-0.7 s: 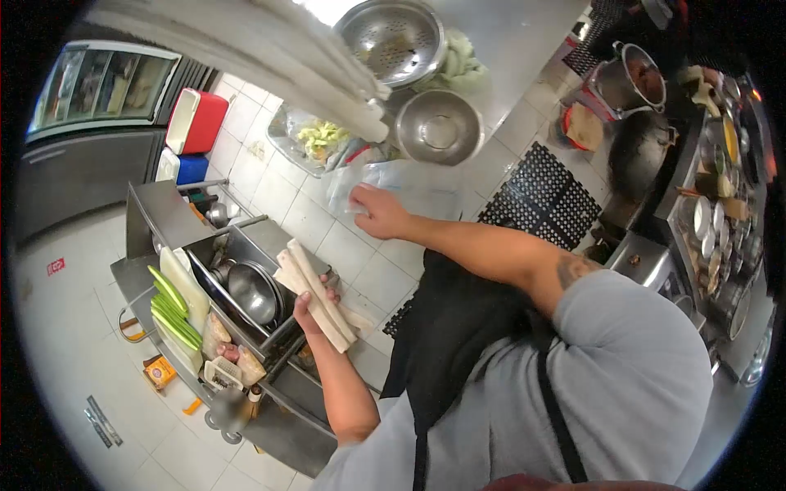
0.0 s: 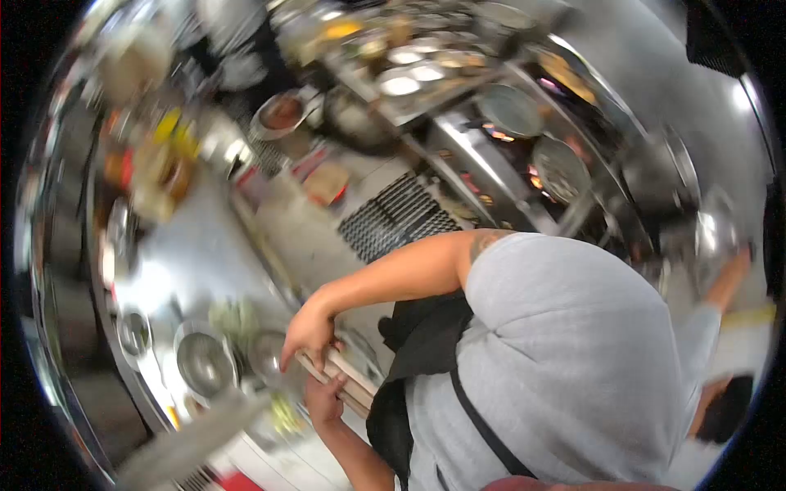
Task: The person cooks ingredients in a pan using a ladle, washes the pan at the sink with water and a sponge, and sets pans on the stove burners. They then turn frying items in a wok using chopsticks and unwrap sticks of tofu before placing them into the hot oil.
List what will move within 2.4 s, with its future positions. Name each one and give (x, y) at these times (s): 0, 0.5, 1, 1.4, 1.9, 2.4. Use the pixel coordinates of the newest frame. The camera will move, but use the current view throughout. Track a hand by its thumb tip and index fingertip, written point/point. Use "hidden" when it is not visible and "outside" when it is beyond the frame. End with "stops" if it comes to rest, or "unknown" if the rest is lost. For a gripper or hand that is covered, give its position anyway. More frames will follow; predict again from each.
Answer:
bunch of white tofu sticks: (340, 378) (502, 85) (592, 90) stops
left hand: (343, 374)/(328, 354) (360, 96)/(363, 101) (388, 92)/(383, 97) (354, 78)/(347, 84) stops
right hand: (324, 366)/(296, 368) (542, 81)/(536, 73) (616, 89)/(615, 92) (613, 90)/(610, 94) stops

